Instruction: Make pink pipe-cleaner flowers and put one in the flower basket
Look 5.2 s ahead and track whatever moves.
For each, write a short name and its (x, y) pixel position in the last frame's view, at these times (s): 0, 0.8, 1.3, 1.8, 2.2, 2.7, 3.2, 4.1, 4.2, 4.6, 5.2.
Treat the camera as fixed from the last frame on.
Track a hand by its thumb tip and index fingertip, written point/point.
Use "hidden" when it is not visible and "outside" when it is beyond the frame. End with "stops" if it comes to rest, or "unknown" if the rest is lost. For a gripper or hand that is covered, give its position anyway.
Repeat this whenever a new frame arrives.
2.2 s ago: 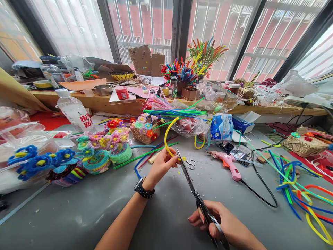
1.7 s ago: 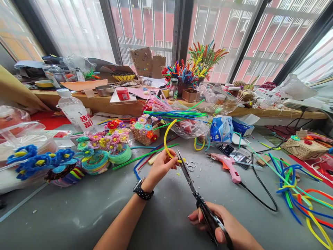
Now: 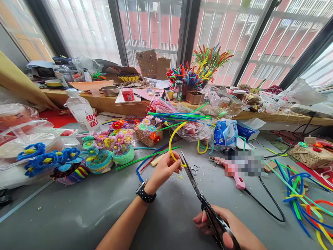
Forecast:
long yellow pipe cleaner: (171, 140) (171, 141) (171, 141) (171, 141) (174, 143) (167, 143) (165, 144) (165, 145) (166, 145) (168, 145) (167, 143)
large black-handled scissors: (201, 198) (203, 200) (203, 200) (202, 199) (200, 196) (202, 194) (206, 199) (205, 203) (205, 203) (203, 200) (194, 195)
left hand: (183, 161)/(179, 160) (184, 162)/(180, 160) (184, 162)/(180, 161) (184, 162)/(181, 160) (182, 163)/(180, 161) (181, 159)/(178, 158) (183, 159)/(179, 155) (182, 161)/(180, 157) (182, 162)/(180, 158) (183, 163)/(181, 158) (175, 160)/(174, 154)
right hand: (231, 245)/(202, 225) (225, 243)/(202, 224) (231, 249)/(204, 225) (211, 222)/(201, 223) (202, 206)/(208, 222) (223, 222)/(204, 216) (241, 239)/(214, 229) (247, 249)/(213, 232) (245, 249)/(213, 231) (227, 232)/(212, 230) (196, 203)/(197, 219)

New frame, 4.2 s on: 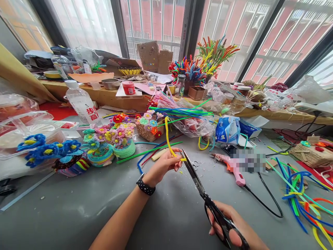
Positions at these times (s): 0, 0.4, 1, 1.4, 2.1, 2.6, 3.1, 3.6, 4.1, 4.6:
long yellow pipe cleaner: (168, 140) (170, 140) (168, 138) (155, 133) (148, 144) stops
large black-handled scissors: (205, 197) (204, 195) (194, 189) (208, 174) (199, 156) (209, 164) stops
small yellow pipe-cleaner ball: hidden hidden hidden (167, 169) hidden hidden (182, 158) (182, 159) (184, 157) (184, 159)
left hand: (183, 157)/(181, 153) (184, 158)/(182, 153) (176, 155)/(175, 149) (160, 148)/(160, 143) (170, 168)/(169, 165) (173, 159)/(175, 162) (183, 159)/(182, 162) (181, 158)/(181, 163) (179, 156)/(177, 156) (183, 162)/(184, 156)
right hand: (244, 242)/(212, 224) (227, 225)/(211, 223) (196, 197)/(197, 212) (206, 179)/(208, 189) (197, 166)/(195, 166) (182, 162)/(181, 162) (182, 160)/(180, 162) (183, 160)/(180, 162) (186, 158)/(183, 162) (185, 158)/(184, 161)

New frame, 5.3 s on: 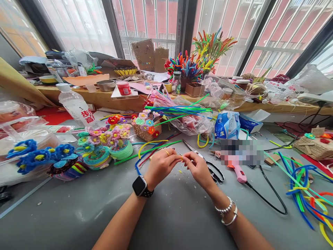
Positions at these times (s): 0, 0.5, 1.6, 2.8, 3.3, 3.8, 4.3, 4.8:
small yellow pipe-cleaner ball: (182, 158) (182, 158) (182, 157) hidden (194, 149) (193, 152) (190, 153) (188, 154)
pink pipe-cleaner flower with dark red stem: hidden hidden hidden (172, 151) (181, 145) (190, 150) (190, 151) (189, 152)
left hand: (181, 160)/(181, 158) (181, 159)/(180, 160) (180, 159)/(180, 160) (169, 155)/(167, 152) (175, 148)/(176, 145) (181, 155)/(183, 150) stops
right hand: (183, 157)/(182, 161) (184, 158)/(182, 163) (184, 156)/(183, 161) (189, 153)/(187, 157) (196, 149)/(193, 152) (194, 154)/(192, 155) (193, 155)/(191, 155) (191, 157)/(190, 155)

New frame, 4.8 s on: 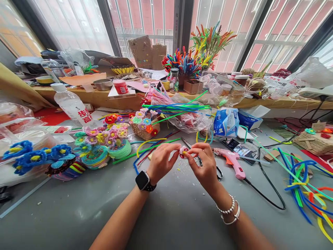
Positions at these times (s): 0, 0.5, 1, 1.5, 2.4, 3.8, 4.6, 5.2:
small yellow pipe-cleaner ball: (185, 152) (185, 152) (175, 166) (172, 163) hidden hidden (159, 168) (159, 168)
pink pipe-cleaner flower with dark red stem: (183, 151) (182, 152) (168, 141) (168, 140) (168, 140) (169, 141) (162, 136) (165, 134)
left hand: (179, 153)/(181, 147) (178, 152)/(180, 145) (165, 144)/(163, 137) (165, 144)/(163, 136) (165, 144)/(164, 135) (166, 144)/(165, 136) (164, 138)/(157, 132) (170, 143)/(168, 140)
right hand: (188, 155)/(187, 153) (190, 154)/(189, 153) (176, 164)/(176, 168) (175, 161)/(173, 164) (242, 166)/(242, 167) (239, 164)/(237, 167) (171, 157)/(172, 161) (191, 158)/(192, 159)

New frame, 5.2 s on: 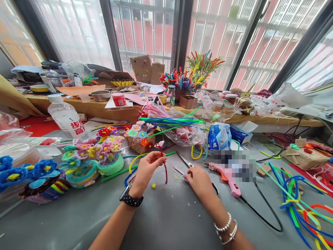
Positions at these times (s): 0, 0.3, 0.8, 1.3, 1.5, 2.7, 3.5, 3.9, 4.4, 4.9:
small silver scissors: (182, 173) (184, 182) (184, 186) (187, 177) (179, 178) (171, 194) (169, 185) stops
left hand: (167, 159)/(164, 155) (166, 156)/(164, 155) (167, 156)/(165, 155) (167, 157)/(165, 158) (167, 157)/(165, 160) (170, 163)/(165, 165) (167, 158)/(163, 160) stops
right hand: (187, 174)/(188, 175) (190, 180)/(189, 182) (194, 188)/(192, 189) (191, 183)/(190, 184) (177, 182)/(178, 185) (166, 206)/(172, 201) (168, 191)/(173, 196) (169, 193)/(171, 199) (170, 192)/(171, 199) (166, 190)/(175, 197)

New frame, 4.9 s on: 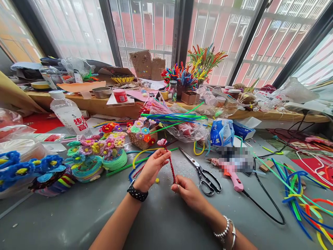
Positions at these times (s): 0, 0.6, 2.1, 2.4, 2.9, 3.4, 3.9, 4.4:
pink pipe-cleaner flower with dark red stem: (163, 144) (167, 146) (163, 145) (164, 145) (160, 144) (162, 145) (172, 141) (163, 140)
small silver scissors: (175, 181) (175, 181) (176, 182) (175, 182) (180, 173) (189, 164) (184, 168) (187, 170)
left hand: (170, 154)/(167, 157) (172, 156)/(169, 158) (170, 154)/(166, 157) (171, 154)/(168, 156) (168, 152)/(164, 155) (170, 153)/(166, 156) (178, 162)/(178, 159) (173, 155)/(173, 154)
right hand: (170, 184)/(178, 191) (171, 185)/(179, 191) (170, 186)/(180, 192) (171, 186)/(178, 193) (176, 180)/(181, 188) (182, 171)/(184, 182) (176, 177)/(181, 186) (183, 177)/(184, 183)

